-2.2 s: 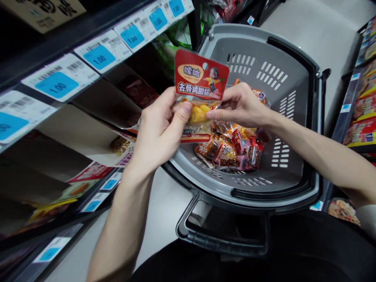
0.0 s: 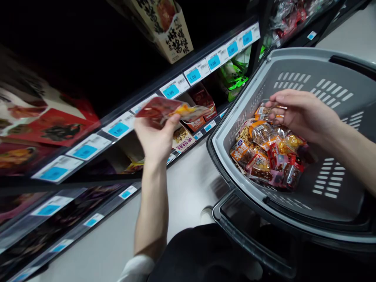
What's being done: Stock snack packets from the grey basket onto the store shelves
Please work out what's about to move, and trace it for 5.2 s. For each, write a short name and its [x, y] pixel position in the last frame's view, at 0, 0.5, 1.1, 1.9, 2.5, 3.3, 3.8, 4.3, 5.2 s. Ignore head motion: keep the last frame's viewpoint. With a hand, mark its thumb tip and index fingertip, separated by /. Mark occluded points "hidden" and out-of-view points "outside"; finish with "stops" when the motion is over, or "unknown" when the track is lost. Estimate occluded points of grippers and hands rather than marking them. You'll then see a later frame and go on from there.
red chicken snack packet: [169, 110] [191, 104] [202, 101] stops
orange tofu strip packet: hidden hidden hidden hidden hidden [278, 116] [278, 116] [281, 112] [269, 118]
right hand: [272, 101]/[272, 100] [274, 101]/[273, 101] [277, 99]/[276, 99] [276, 99]/[275, 101] [274, 116]/[265, 107] [284, 132]/[284, 112] [284, 128]/[279, 117] [286, 108]/[281, 106] [283, 92]/[273, 86]

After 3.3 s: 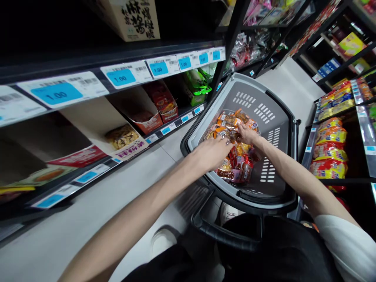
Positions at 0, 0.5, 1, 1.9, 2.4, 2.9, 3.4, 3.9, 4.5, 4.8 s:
orange tofu strip packet: [235, 125] [235, 125] [238, 123] [235, 127] [231, 120] [230, 123] [230, 122] [228, 124] stops
left hand: [223, 153]/[228, 151] [223, 154]/[226, 153] [227, 148]/[229, 142] unknown
right hand: [238, 139]/[238, 123] [239, 136]/[235, 126] [242, 120]/[238, 118] [247, 109]/[238, 102] [229, 135]/[231, 121] [230, 137]/[231, 123] [229, 136]/[230, 121] [230, 137]/[230, 125] stops

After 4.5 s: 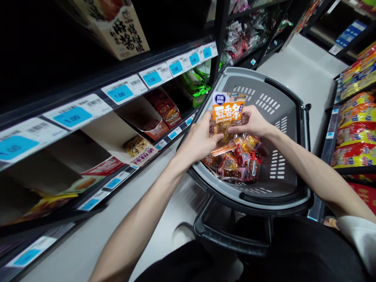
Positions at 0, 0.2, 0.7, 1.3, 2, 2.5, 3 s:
left hand: [222, 136]/[223, 115] [220, 135]/[223, 114] [217, 133]/[224, 112] [216, 131]/[222, 111] [217, 132]/[221, 112] [218, 129]/[215, 107] [234, 138]/[226, 118]
right hand: [226, 136]/[226, 121] [227, 134]/[226, 122] [225, 135]/[226, 123] [227, 120]/[230, 123] [230, 110]/[235, 122] [231, 108]/[236, 120] [233, 105]/[234, 119]

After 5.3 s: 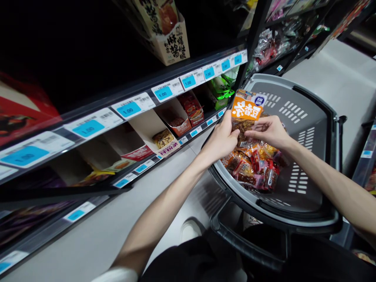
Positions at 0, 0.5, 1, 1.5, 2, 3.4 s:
orange tofu strip packet: [246, 120] [246, 119] [242, 118] [252, 116] [253, 116] [200, 110]
right hand: [242, 138]/[248, 135] [242, 137]/[248, 135] [241, 133]/[251, 122] [264, 108]/[240, 119] [251, 120]/[243, 121] [251, 125]/[250, 126]

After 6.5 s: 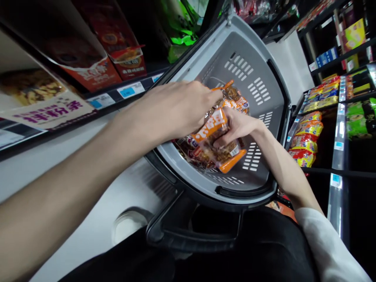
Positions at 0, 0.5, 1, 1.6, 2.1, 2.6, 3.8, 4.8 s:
orange tofu strip packet: [219, 139] [226, 91] [226, 92] [230, 91] [228, 92] [230, 83] [222, 70] [219, 82]
left hand: [204, 114]/[210, 107] [212, 100]/[221, 63] [208, 92]/[221, 61] [212, 94]/[220, 59] [208, 96]/[203, 100] [221, 123]/[220, 85] [204, 79]/[204, 65] [200, 88]/[207, 75]
right hand: [214, 148]/[199, 127] [211, 90]/[205, 86] [248, 72]/[215, 72] [256, 73]/[218, 73] [249, 75]/[214, 76] [246, 75]/[210, 86] [237, 71]/[231, 90] [226, 78]/[216, 77]

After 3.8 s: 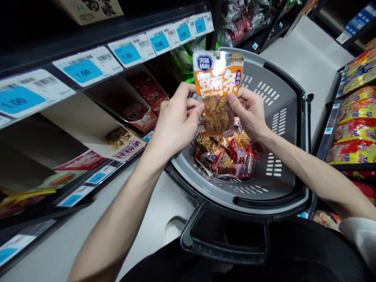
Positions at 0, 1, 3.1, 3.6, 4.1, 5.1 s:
orange tofu strip packet: [217, 94] [217, 103] [217, 120] [155, 96] [126, 130] hidden
left hand: [204, 105]/[204, 95] [204, 112]/[207, 100] [212, 127]/[216, 114] [145, 108]/[145, 91] [118, 131]/[121, 134] [147, 120]/[165, 106]
right hand: [227, 92]/[230, 104] [219, 99]/[216, 99] unknown

